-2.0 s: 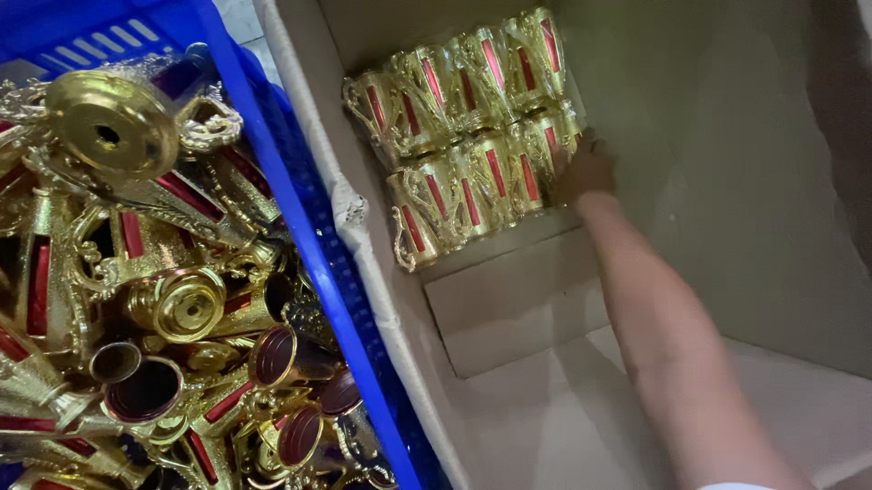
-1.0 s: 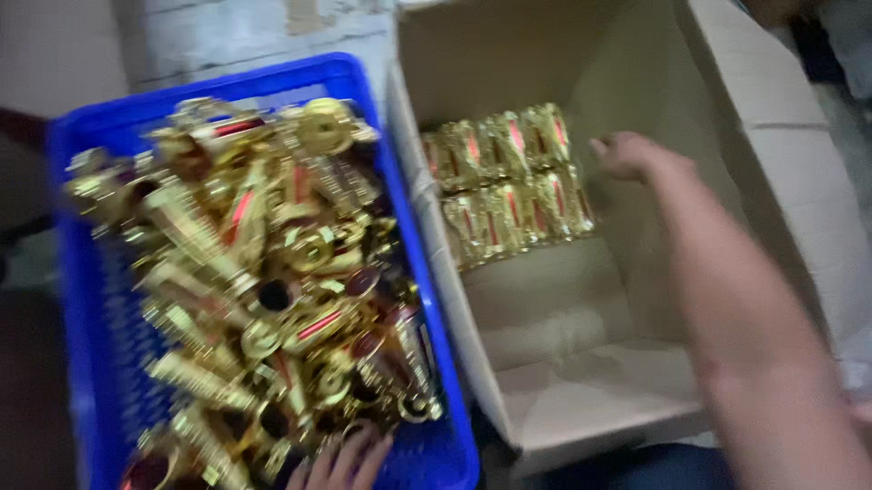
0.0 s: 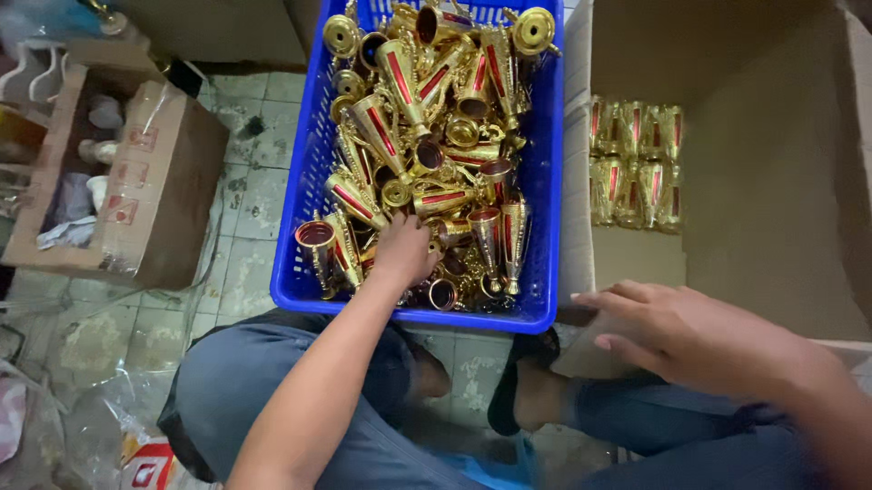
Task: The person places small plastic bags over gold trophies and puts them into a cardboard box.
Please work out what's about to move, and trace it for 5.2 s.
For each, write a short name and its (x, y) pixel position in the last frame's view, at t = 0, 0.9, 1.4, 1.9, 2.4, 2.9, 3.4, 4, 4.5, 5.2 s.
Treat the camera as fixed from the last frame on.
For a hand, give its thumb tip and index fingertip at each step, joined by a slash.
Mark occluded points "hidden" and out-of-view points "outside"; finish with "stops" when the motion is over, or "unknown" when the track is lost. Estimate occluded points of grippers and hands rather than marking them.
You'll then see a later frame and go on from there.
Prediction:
gold trophy with red stripe: (444, 234) (449, 234) (449, 234) (437, 233) (564, 229) (583, 243) (595, 238) (587, 261) (581, 237) (559, 284)
left hand: (439, 254)/(423, 239) (462, 259)/(436, 262) (437, 248)/(439, 250) (412, 239)/(412, 224) (512, 238)/(511, 233) (527, 244)/(544, 224) (527, 243)/(530, 215) (517, 259)/(555, 222) (492, 248)/(556, 186) (566, 274)/(553, 245)
right hand: (600, 344)/(570, 304) (633, 340)/(606, 303) (639, 339)/(615, 301) (639, 335)/(612, 298) (592, 297)/(606, 213) (609, 289)/(607, 227) (614, 287)/(614, 229) (645, 288)/(625, 247) (630, 279)/(630, 241) (605, 310)/(607, 263)

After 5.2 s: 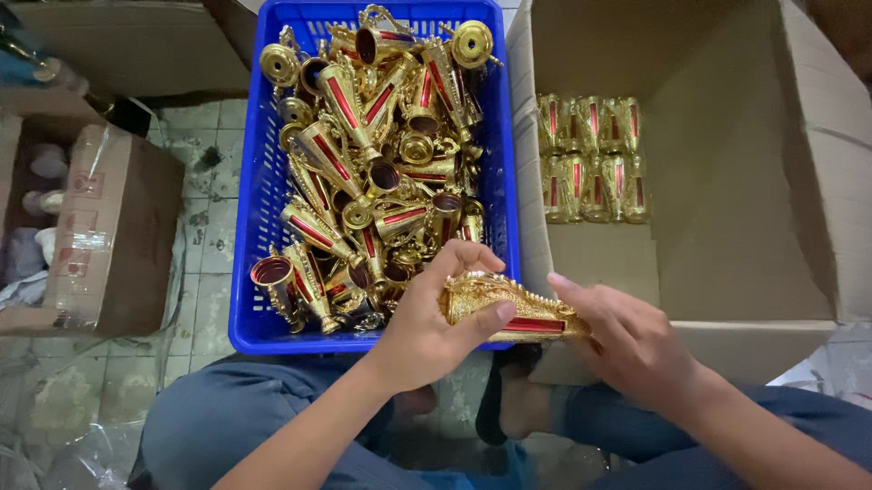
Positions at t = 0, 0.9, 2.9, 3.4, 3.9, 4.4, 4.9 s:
gold trophy with red stripe: (511, 310) (512, 301) hidden hidden hidden (617, 363) (615, 320)
bunch of clear plastic bags: hidden hidden (236, 418) (122, 445) (140, 440) (433, 246) (303, 230)
left hand: (511, 306)/(498, 275) (520, 320)/(492, 212) (215, 411)/(199, 410) outside (79, 486)/(72, 472) (396, 300)/(384, 279) (308, 273)/(263, 231)
right hand: (564, 327)/(559, 282) (539, 343)/(553, 288) unknown

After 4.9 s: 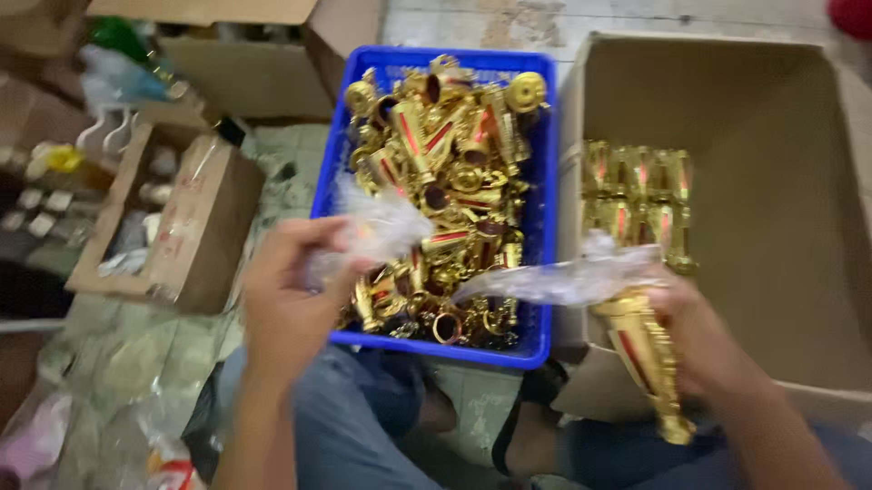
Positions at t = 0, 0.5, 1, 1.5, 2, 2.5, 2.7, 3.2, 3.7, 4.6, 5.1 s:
gold trophy with red stripe: (644, 357) (634, 358) (556, 349) (576, 328) (558, 344) (547, 355) (545, 363) (573, 354) (625, 336) (536, 317) (512, 324)
small clear plastic bag: (572, 278) (564, 291) (498, 283) (524, 283) (535, 284) (537, 288) (524, 295) (502, 286) (512, 275) (556, 302) (539, 316)
bunch of clear plastic bags: (373, 229) (242, 398) hidden hidden hidden hidden hidden hidden hidden hidden hidden
left hand: (371, 264)/(343, 225) (266, 424)/(268, 416) (234, 331)/(239, 318) (521, 303)/(520, 281) (489, 296)/(491, 293) (515, 290)/(516, 288) (491, 289)/(516, 286) (480, 292)/(512, 268) (465, 277)/(490, 245) (515, 323)/(543, 281) (503, 335)/(549, 281)
right hand: (627, 296)/(595, 260) (480, 310)/(454, 295) (561, 325)/(555, 297) (562, 322)/(551, 287) (549, 346)/(519, 305) (537, 366)/(523, 308) (542, 385)/(518, 340) (555, 354)/(542, 285) (640, 280)/(623, 243) (520, 320)/(515, 302) (514, 338)/(506, 309)

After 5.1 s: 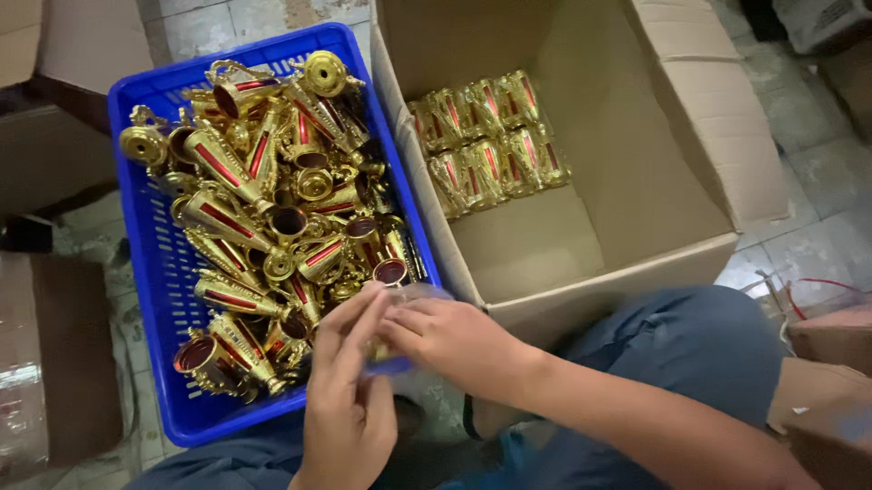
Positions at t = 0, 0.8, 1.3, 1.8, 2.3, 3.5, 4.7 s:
gold trophy with red stripe: (381, 347) (426, 380) (394, 355) (371, 336) (384, 358) (434, 408) (409, 372)
small clear plastic bag: (406, 324) (436, 358) (397, 334) (376, 309) (396, 334) (456, 380) (408, 343)
left hand: (368, 371)/(388, 294) (432, 385)/(401, 314) (374, 320)/(386, 297) (336, 300)/(346, 291) (380, 334)/(358, 276) (441, 368)/(438, 336) (380, 322)/(384, 308)
right hand: (400, 352)/(377, 328) (409, 364)/(391, 329) (433, 328)/(426, 311) (397, 285)/(399, 237) (418, 300)/(405, 235) (425, 267)/(424, 251) (489, 266)/(424, 247)

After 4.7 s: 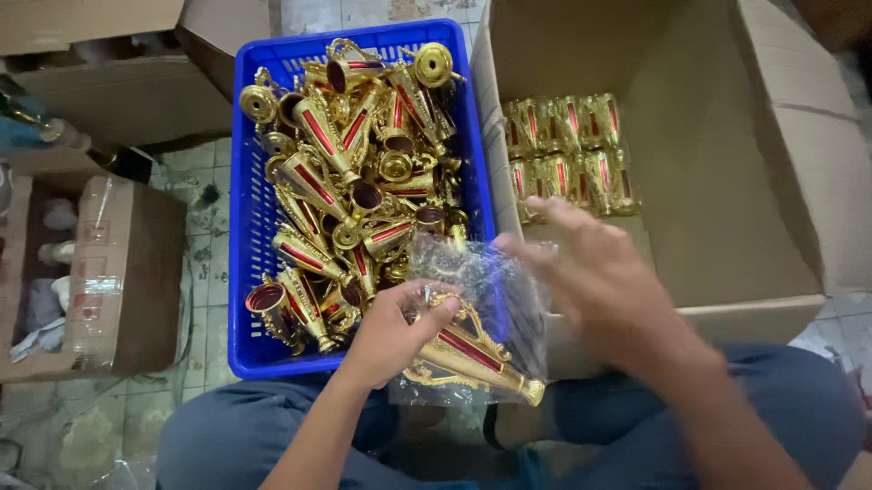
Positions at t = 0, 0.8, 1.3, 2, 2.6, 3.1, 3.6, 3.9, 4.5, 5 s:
gold trophy with red stripe: (466, 354) (426, 354) (471, 314) (544, 299) (545, 316) (499, 249) (479, 361) (495, 422) (487, 410) (486, 291)
small clear plastic bag: (470, 327) (444, 339) (474, 306) (551, 292) (553, 306) (498, 252) (480, 358) (503, 407) (495, 402) (482, 292)
left hand: (450, 300)/(452, 289) (412, 304)/(426, 300) (402, 313)/(431, 282) (478, 277)/(522, 282) (503, 273)/(533, 277) (450, 275)/(432, 277) (498, 315)/(483, 349) (523, 342)/(492, 387) (514, 352)/(503, 398) (472, 297)/(473, 323)
right hand: (568, 270)/(513, 237) (526, 325)/(537, 336) (543, 311)/(550, 324) (596, 286)/(618, 319) (599, 286)/(629, 321) (520, 286)/(532, 299) (495, 340)/(509, 369) (520, 311)/(528, 343) (498, 315)/(511, 325) (486, 298)/(488, 273)

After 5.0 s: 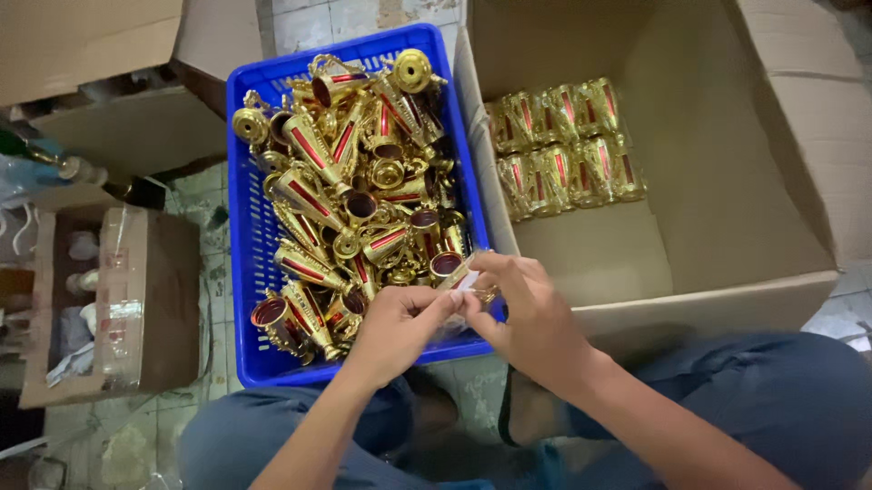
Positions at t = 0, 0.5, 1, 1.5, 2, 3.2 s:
gold trophy with red stripe: (470, 291) (464, 295) (459, 296) (454, 296) (454, 299) (444, 309)
small clear plastic bag: (466, 293) (453, 292) (453, 290) (448, 291) (451, 295) (444, 306)
left hand: (457, 298)/(459, 324) (444, 285)/(447, 274) (445, 277)/(447, 275) (449, 282)/(453, 289) (446, 281)/(442, 285) (443, 295)/(448, 300)
right hand: (471, 298)/(468, 274) (457, 286)/(450, 265) (460, 282)/(469, 260) (460, 286)/(447, 278) (470, 290)/(464, 288) (462, 297)/(467, 301)

